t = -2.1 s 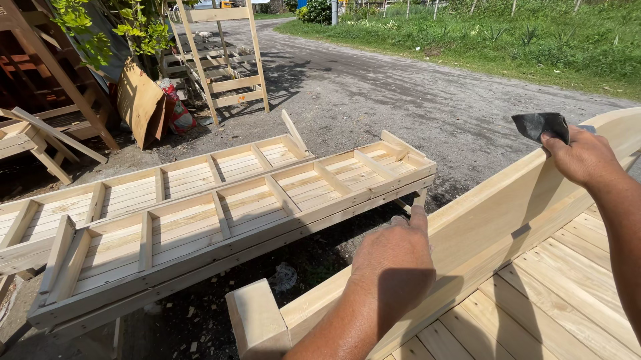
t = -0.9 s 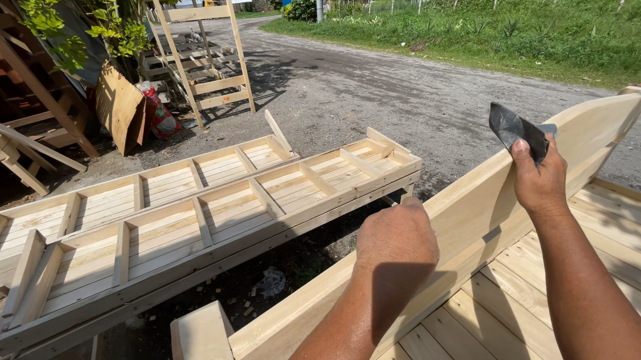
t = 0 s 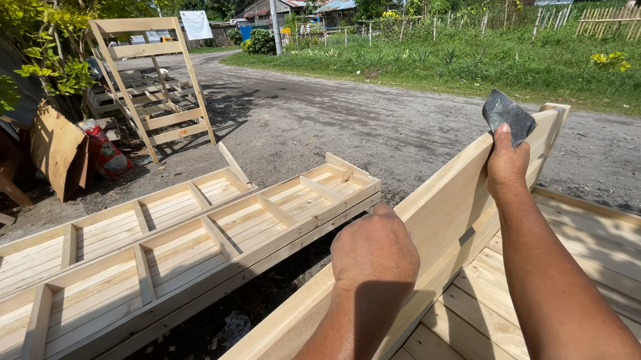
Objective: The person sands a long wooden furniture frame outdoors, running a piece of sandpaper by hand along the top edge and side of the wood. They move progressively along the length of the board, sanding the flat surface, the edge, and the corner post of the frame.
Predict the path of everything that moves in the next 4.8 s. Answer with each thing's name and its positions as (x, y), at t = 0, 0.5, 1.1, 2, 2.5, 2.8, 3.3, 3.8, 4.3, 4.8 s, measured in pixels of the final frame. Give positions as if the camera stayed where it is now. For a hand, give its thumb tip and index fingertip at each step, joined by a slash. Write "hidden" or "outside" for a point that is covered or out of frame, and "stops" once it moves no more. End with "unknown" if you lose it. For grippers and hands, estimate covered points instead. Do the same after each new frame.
dark gray sandpaper sheet: (508, 116) (479, 121) (396, 197) (423, 185) (435, 240) (494, 170) (460, 193) (436, 213) (427, 236) (449, 229)
left hand: (395, 233)/(381, 231) (407, 234)/(379, 230) (363, 202)/(340, 176) (383, 226)/(364, 207) (398, 237)/(375, 221) (389, 243)/(381, 227) (397, 243)/(375, 223) (406, 242)/(375, 212) (427, 239)/(388, 208) (421, 235)/(392, 196)
right hand: (506, 103)/(501, 112) (475, 119)/(480, 125) (398, 208)/(397, 189) (423, 193)/(431, 169) (419, 233)/(437, 205) (479, 162)/(471, 162) (457, 194)/(445, 189) (432, 218)/(450, 188) (421, 252)/(422, 216) (444, 237)/(454, 208)

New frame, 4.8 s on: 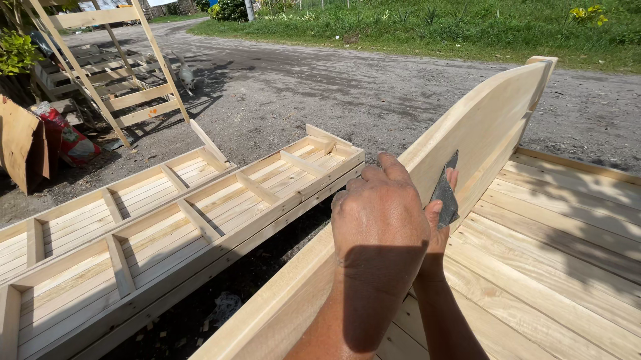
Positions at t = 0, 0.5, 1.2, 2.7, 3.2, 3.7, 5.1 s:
dark gray sandpaper sheet: (446, 193) (475, 175) hidden (421, 168) (414, 166) (396, 207) outside
left hand: (415, 201)/(379, 157) (407, 198)/(378, 159) (439, 178)/(410, 138) (325, 292)/(308, 231) (323, 349)/(304, 288) outside outside/(147, 354)
right hand: (442, 202)/(451, 169) (472, 168)/(455, 170) (429, 202)/(427, 180) (405, 175)/(427, 139) (397, 172)/(421, 141) (371, 211)/(397, 177) outside

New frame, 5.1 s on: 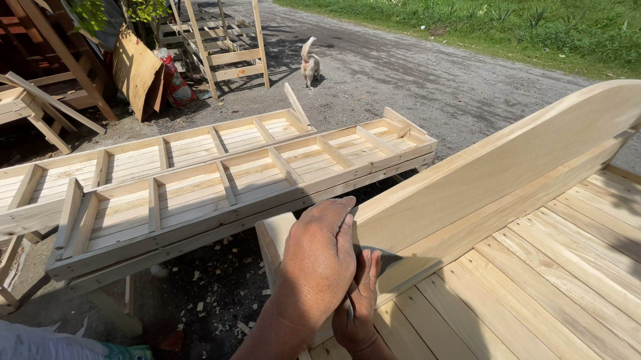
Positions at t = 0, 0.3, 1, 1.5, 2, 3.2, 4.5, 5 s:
dark gray sandpaper sheet: (380, 258) (405, 205) (340, 286) (331, 276) (370, 226) (433, 259) (364, 247) (376, 248)
left hand: (348, 217)/(351, 199) (326, 210)/(336, 202) (317, 184)/(328, 196) (314, 183)/(329, 197) (322, 188)/(321, 212) (408, 238)/(432, 179) (340, 196)/(328, 189) (347, 202)/(334, 212)
right hand: (338, 287)/(343, 256) (371, 238)/(387, 206) (322, 307)/(315, 283) (310, 294)/(303, 271) (341, 262)/(346, 226) (454, 242)/(423, 233) (334, 277)/(353, 246) (351, 272)/(382, 242)

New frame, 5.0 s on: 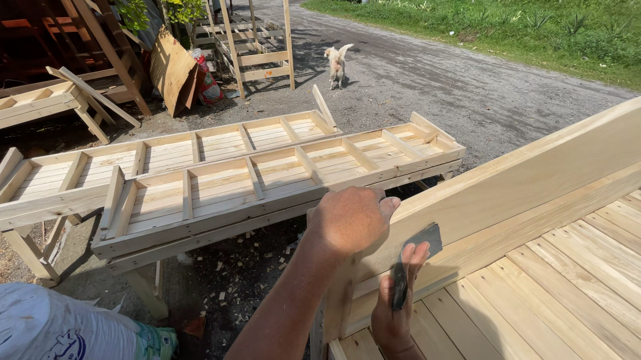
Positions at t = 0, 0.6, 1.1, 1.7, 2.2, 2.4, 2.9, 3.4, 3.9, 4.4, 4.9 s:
dark gray sandpaper sheet: (416, 250) (462, 240) (455, 242) (502, 217) (514, 218) (563, 195) (594, 176) (618, 152) outside (614, 159) (608, 176)
left hand: (395, 201)/(378, 211) (448, 209)/(428, 198) (455, 219)/(430, 201) (453, 208)/(436, 178) (460, 211)/(449, 173) (456, 210)/(450, 169) (480, 209)/(479, 162) (496, 209)/(495, 159) (511, 202)/(517, 154) (511, 213)/(519, 160) (509, 207)/(521, 157)
right hand: (389, 273)/(421, 245) (453, 239)/(463, 227) (443, 241)/(464, 230) (499, 207)/(494, 199) (511, 209)/(491, 208) (562, 177)/(537, 177) (592, 159)/(565, 156) (613, 136)/(592, 135) outside (611, 151)/(596, 146) (607, 163)/(578, 161)

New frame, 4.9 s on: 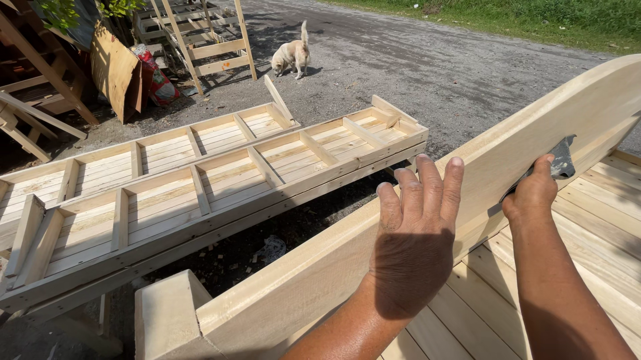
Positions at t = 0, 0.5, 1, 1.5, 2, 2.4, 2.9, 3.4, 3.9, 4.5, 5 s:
dark gray sandpaper sheet: (556, 160) (464, 217) (397, 237) (364, 275) (318, 304) (351, 252) (312, 284) (287, 304) (338, 229) (342, 275) (420, 265)
left hand: (439, 220)/(445, 160) (448, 223)/(422, 178) (361, 269)/(365, 211) (336, 271)/(351, 219) (301, 227)/(322, 203) (300, 196)/(315, 208) (272, 170)/(313, 181) (185, 180)/(255, 172) (210, 325)/(204, 253) (286, 314)/(287, 274) (288, 310)/(291, 277)
right hand: (553, 147)/(526, 144) (448, 208)/(441, 192) (332, 281)/(399, 240) (313, 320)/(333, 270) (293, 336)/(294, 299) (318, 298)/(326, 265) (289, 330)/(283, 301) (269, 346)/(259, 319) (302, 284)/(312, 233) (303, 308)/(330, 273) (390, 271)/(413, 247)

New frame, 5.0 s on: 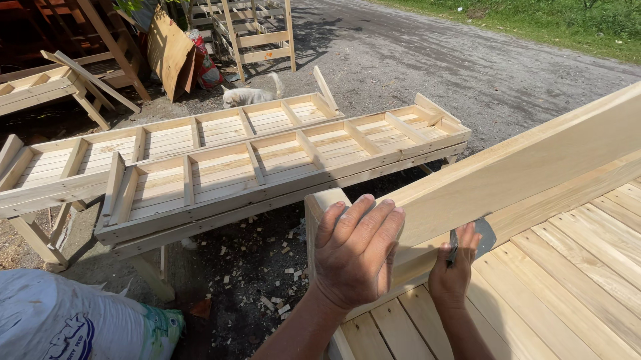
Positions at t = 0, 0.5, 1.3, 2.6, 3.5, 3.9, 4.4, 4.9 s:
dark gray sandpaper sheet: (473, 238) (450, 242) (427, 250) (387, 278) (384, 278) (459, 236) (402, 256) (386, 268)
left hand: (391, 235)/(399, 209) (369, 245)/(384, 221) (364, 237)/(380, 219) (367, 232)/(380, 216) (361, 232)/(375, 214) stops
right hand: (445, 241)/(467, 223) (417, 252)/(414, 238) (408, 270)/(404, 248) (355, 308)/(356, 264) (355, 321)/(353, 274) (429, 252)/(425, 226) (378, 276)/(376, 246) (356, 303)/(359, 259)

